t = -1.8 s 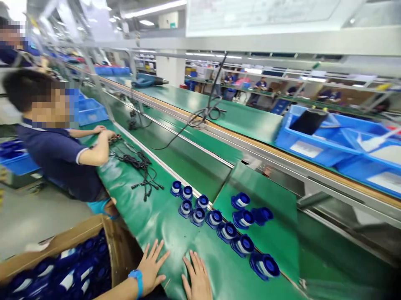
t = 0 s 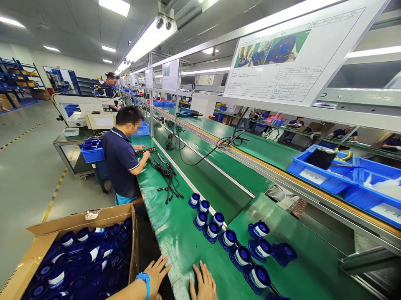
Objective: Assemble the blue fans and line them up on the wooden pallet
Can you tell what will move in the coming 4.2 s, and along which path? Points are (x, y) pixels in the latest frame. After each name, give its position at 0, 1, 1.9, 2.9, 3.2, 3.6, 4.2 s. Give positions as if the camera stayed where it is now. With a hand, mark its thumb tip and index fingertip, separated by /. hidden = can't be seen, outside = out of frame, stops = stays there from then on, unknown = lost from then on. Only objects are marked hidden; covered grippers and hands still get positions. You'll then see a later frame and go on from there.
bundle of black cables: (165, 172) (165, 172) (165, 172) (165, 172) (165, 172) (165, 172) (152, 180)
left hand: outside/(170, 264) outside/(170, 264) outside/(170, 263) outside/(170, 264) outside/(171, 265) (150, 213)/(144, 210) (157, 191)/(153, 190)
right hand: (191, 277)/(193, 265) (191, 277)/(193, 265) (191, 277)/(193, 265) (192, 278)/(193, 265) (192, 277)/(194, 265) (183, 239)/(186, 230) (158, 183)/(158, 185)

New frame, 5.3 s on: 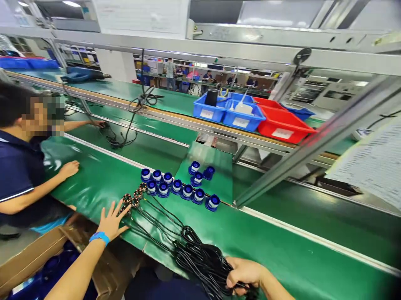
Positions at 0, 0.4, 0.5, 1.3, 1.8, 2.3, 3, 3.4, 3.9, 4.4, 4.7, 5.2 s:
blue fan housing: (213, 203) (213, 203) (213, 203) (226, 206) (227, 211) (226, 214) (232, 211) stops
blue fan housing: (199, 197) (199, 197) (199, 197) hidden hidden hidden (211, 201) (212, 208) (218, 217) (220, 215) (219, 216) (224, 207)
blue fan housing: (187, 192) (187, 192) (187, 192) (187, 192) (187, 192) (187, 192) (187, 192) (187, 192) (187, 192) (187, 192) (196, 200) (195, 204)
copper coil stator with black cable: hidden (200, 202) (200, 202) (231, 207) (258, 198) (240, 203) (237, 207) stops
copper coil stator with black cable: hidden (215, 225) (215, 225) (215, 225) (215, 225) (215, 225) (215, 225) (219, 224) (226, 212) (223, 212) (223, 214) (226, 205)
copper coil stator with black cable: hidden (168, 229) (177, 234) (204, 234) stops
copper coil stator with black cable: hidden (158, 219) (167, 223) hidden hidden hidden (185, 225) stops
bundle of black cables: (202, 260) (265, 278) (281, 285) outside stops
left hand: (127, 223)/(129, 206) (159, 239)/(167, 227) (169, 243)/(177, 231) (220, 207)/(231, 205) (226, 218)/(228, 204) (220, 214)/(224, 209) (207, 206)/(216, 195) (210, 211)/(213, 206) (212, 214)/(216, 212) (213, 213)/(216, 207) (205, 199)/(203, 190) (198, 204)/(204, 195)
right hand: (226, 286)/(225, 283) (300, 299)/outside outside (215, 219)/(209, 217) (237, 218)/(234, 212) (228, 219)/(229, 204) (229, 217)/(232, 204) (215, 234)/(212, 229) (226, 222)/(222, 217) (218, 223)/(222, 209) (218, 223)/(222, 211) (205, 233)/(205, 232)

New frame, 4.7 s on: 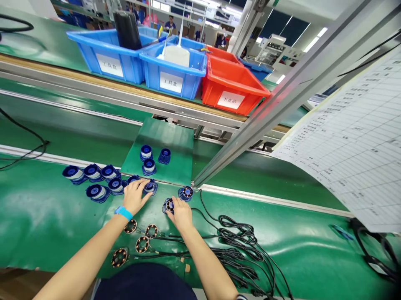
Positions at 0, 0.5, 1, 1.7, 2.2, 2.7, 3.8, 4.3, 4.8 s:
blue fan housing: (169, 206) (171, 195) stops
blue fan housing: (150, 187) (151, 192) (151, 207) (163, 213) (163, 214) (168, 210) stops
blue fan housing: (133, 180) (133, 180) (133, 180) (133, 180) (133, 180) (137, 184) (144, 218) (144, 217) (152, 201)
blue fan housing: (117, 186) (117, 186) (117, 186) (117, 186) (117, 186) (117, 186) (117, 186) (119, 189) (126, 201)
copper coil stator with black cable: (170, 205) (172, 194) stops
copper coil stator with black cable: (152, 232) (151, 229) (163, 208) (163, 212) (165, 214) (169, 210) stops
copper coil stator with black cable: (130, 226) (130, 226) (130, 226) (130, 226) (130, 226) (130, 226) (145, 216) (145, 215) (153, 200)
left hand: (151, 192)/(149, 181) (147, 196)/(153, 185) (154, 215)/(153, 201) (162, 218)/(163, 208) (154, 213)/(150, 195) (134, 190)/(141, 177) (141, 225)/(148, 206) (117, 196)/(114, 182) (125, 206)/(126, 192)
right hand: (168, 212)/(174, 197) (152, 229)/(154, 226) (164, 216)/(161, 209) (162, 217)/(166, 201) (162, 219)/(166, 203) (162, 220)/(161, 207) (141, 223)/(146, 204) (143, 222)/(146, 205) (137, 247)/(142, 239)

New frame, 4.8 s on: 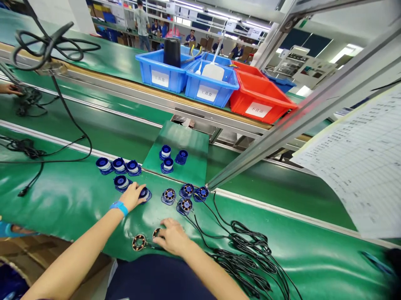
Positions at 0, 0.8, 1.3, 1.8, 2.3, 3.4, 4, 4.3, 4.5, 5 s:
blue fan housing: (144, 194) (171, 223) (172, 224) (172, 228) (172, 220) (173, 217) (173, 217) (173, 217) (173, 217) (176, 213)
blue fan housing: (122, 183) (122, 183) (122, 183) (122, 183) (127, 188) (156, 233) (153, 237) (150, 233) (153, 230) hidden
copper coil stator with black cable: (158, 235) (172, 222) (173, 223) (174, 229) (173, 219) (174, 217) (174, 217) (174, 217) (174, 217) (177, 213)
copper coil stator with black cable: (139, 242) (139, 242) (139, 242) (139, 242) (139, 242) (158, 232) (154, 237) (150, 233) (152, 229) hidden
left hand: (144, 198)/(145, 186) (169, 232)/(174, 207) (168, 230)/(174, 206) (142, 207)/(136, 191) (125, 191)/(125, 179) (154, 243)/(159, 222) (146, 245)/(136, 219) (135, 245)/(124, 221) (148, 242)/(146, 219) (171, 219)/(170, 212)
right hand: (155, 236)/(159, 230) (172, 230)/(172, 214) (172, 233)/(172, 217) (171, 233)/(172, 221) (166, 228)/(168, 215) (158, 242)/(158, 225) (149, 248)/(153, 228) (145, 247)/(151, 228) (149, 240)/(154, 224) (229, 274)/(236, 251)

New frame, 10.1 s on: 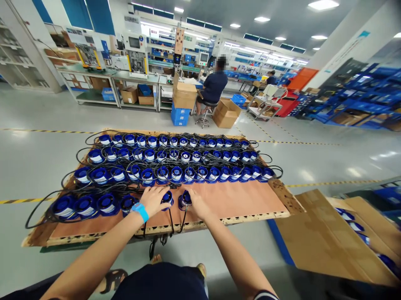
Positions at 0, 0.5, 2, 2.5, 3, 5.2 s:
bundle of black cables: (158, 242) (154, 249) (161, 263) (151, 275) (154, 193) (211, 267)
left hand: (168, 204)/(168, 188) (143, 206)/(144, 188) unknown
right hand: (185, 207)/(183, 188) (179, 208)/(180, 187) (161, 280)/(160, 262) outside/(168, 251) (166, 213)/(164, 217) (192, 286)/(189, 270)

